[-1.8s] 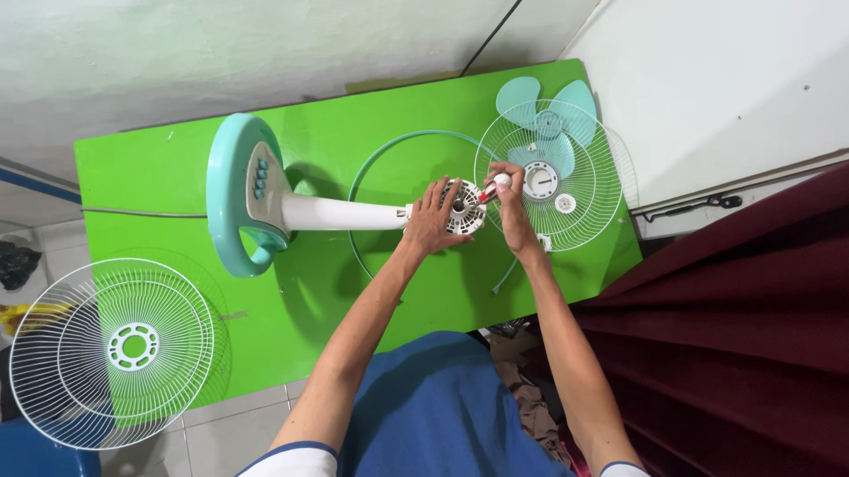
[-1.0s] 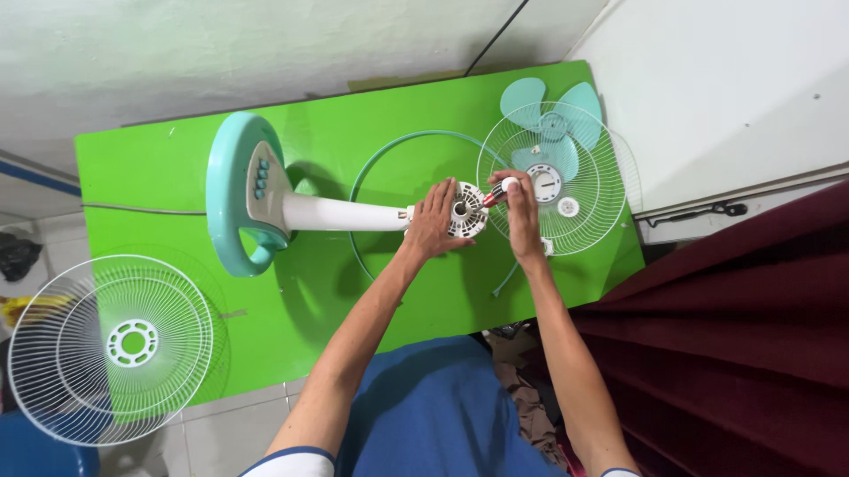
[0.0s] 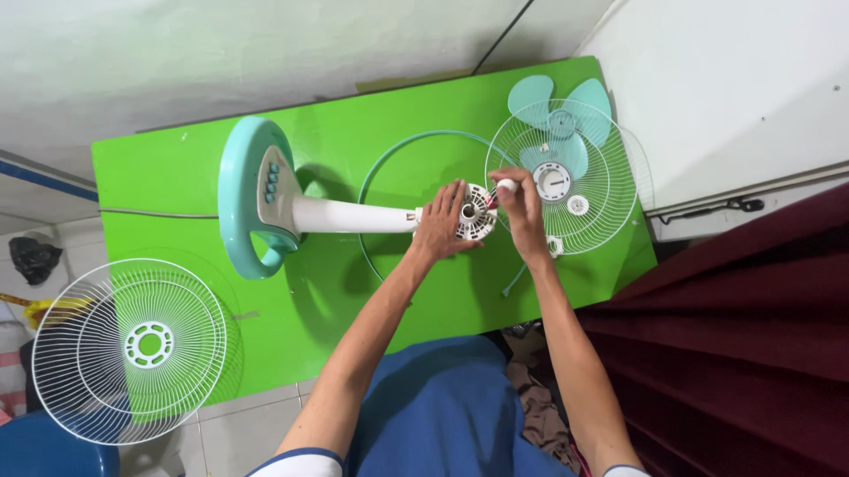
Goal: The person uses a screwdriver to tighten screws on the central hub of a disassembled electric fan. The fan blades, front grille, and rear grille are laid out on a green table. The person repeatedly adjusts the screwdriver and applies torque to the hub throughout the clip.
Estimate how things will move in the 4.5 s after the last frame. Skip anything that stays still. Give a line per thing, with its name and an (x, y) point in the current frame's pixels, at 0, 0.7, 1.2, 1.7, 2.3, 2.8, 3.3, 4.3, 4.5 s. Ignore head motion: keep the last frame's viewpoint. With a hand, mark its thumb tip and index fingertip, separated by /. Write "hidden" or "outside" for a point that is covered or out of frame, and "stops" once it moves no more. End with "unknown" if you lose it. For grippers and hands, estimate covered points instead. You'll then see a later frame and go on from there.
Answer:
right hand: (502, 190)/(497, 178) (499, 194)/(500, 176) (513, 191)/(500, 176) (493, 193)/(509, 184) (493, 198)/(503, 181) (511, 186)/(493, 176) (487, 195)/(501, 182) (486, 190)/(498, 175) (481, 199)/(479, 174)

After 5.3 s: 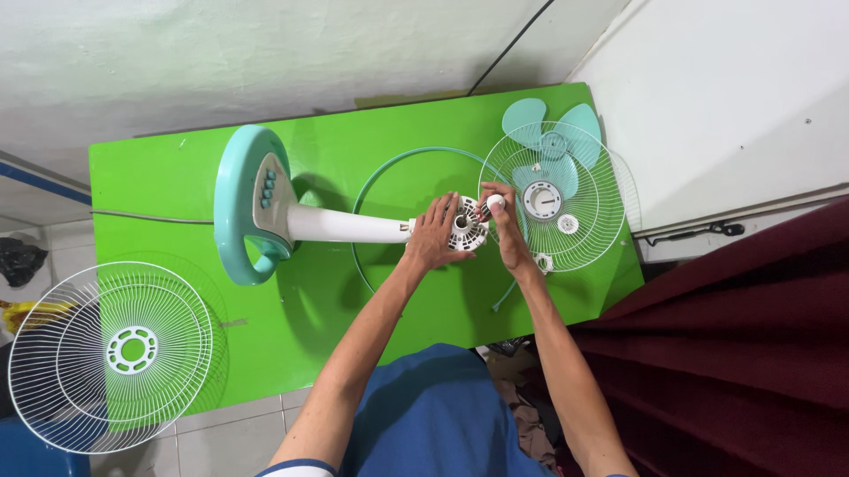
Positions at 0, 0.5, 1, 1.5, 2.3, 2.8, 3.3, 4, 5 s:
right hand: (494, 205)/(484, 188) (487, 198)/(498, 193) (502, 196)/(490, 184) (489, 198)/(499, 190) (500, 211)/(497, 195) (487, 202)/(491, 203) (500, 187)/(494, 198) (477, 201)/(489, 190) (501, 197)/(496, 193)

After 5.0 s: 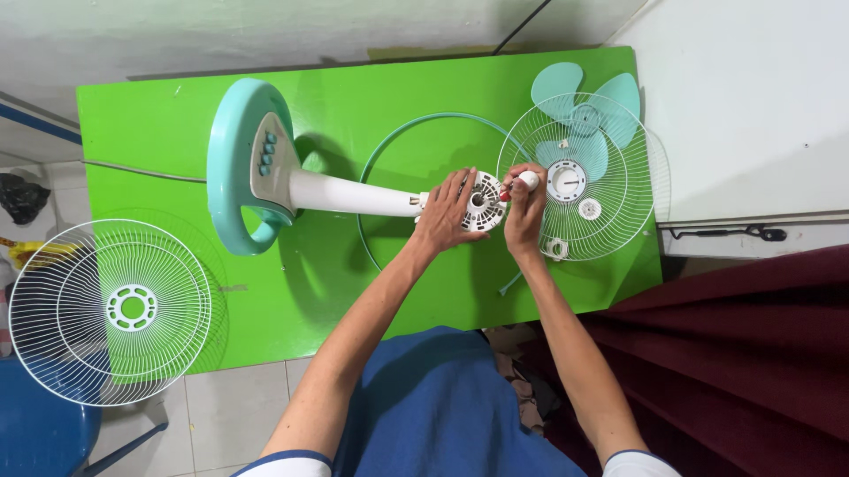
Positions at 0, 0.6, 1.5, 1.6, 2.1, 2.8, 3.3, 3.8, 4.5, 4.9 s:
screwdriver with red and white handle: (516, 187) (502, 190) (511, 186) (510, 186) (509, 191) (489, 200) (498, 179) (493, 192) (491, 186) (499, 191)
right hand: (520, 182)/(514, 176) (494, 192)/(494, 169) (510, 163)/(504, 186) (510, 165)/(504, 187) (518, 167)/(500, 182) (473, 214)/(474, 203) (482, 171)/(484, 187) (487, 187)/(480, 192) (488, 172)/(472, 183) (503, 175)/(487, 184)

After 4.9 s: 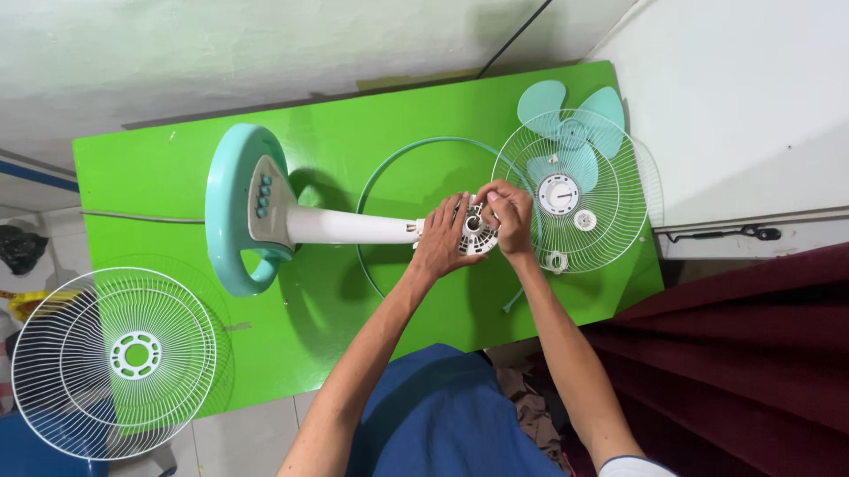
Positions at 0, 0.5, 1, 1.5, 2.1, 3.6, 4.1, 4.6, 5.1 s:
screwdriver with red and white handle: (491, 211) (488, 212) (486, 210) (486, 208) (495, 205) (500, 203) (502, 209) (521, 206) (487, 201)
right hand: (494, 195)/(479, 205) (487, 196)/(475, 206) (491, 195)/(477, 205) (495, 190)/(482, 201) (518, 185)/(503, 192) (493, 199)/(487, 212) (496, 203)/(488, 214) (523, 195)/(523, 206) (480, 199)/(482, 215)

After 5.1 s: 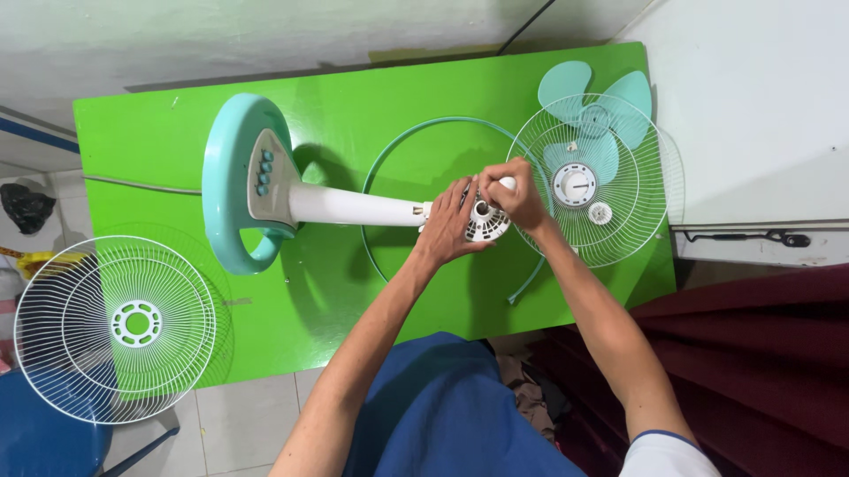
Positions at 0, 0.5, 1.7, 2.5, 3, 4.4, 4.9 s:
screwdriver with red and white handle: (500, 188) (523, 186) (511, 193) (504, 197) (503, 194) (510, 190) (513, 190)
right hand: (493, 186)/(494, 202) (516, 181)/(512, 196) (503, 187)/(495, 200) (496, 189)/(489, 196) (497, 182)/(487, 189) (506, 176)/(495, 179) (510, 174)/(499, 177)

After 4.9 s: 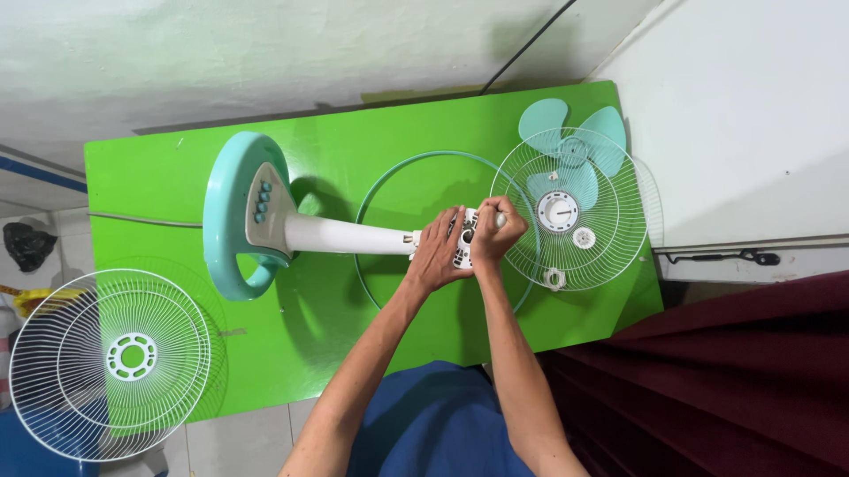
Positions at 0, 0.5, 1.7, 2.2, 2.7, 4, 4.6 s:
right hand: (491, 206)/(481, 210) (494, 205)/(483, 206) (492, 215)/(488, 227) (503, 213)/(493, 219) (496, 210)/(485, 213) (507, 206)/(500, 212) (481, 232)/(492, 216)

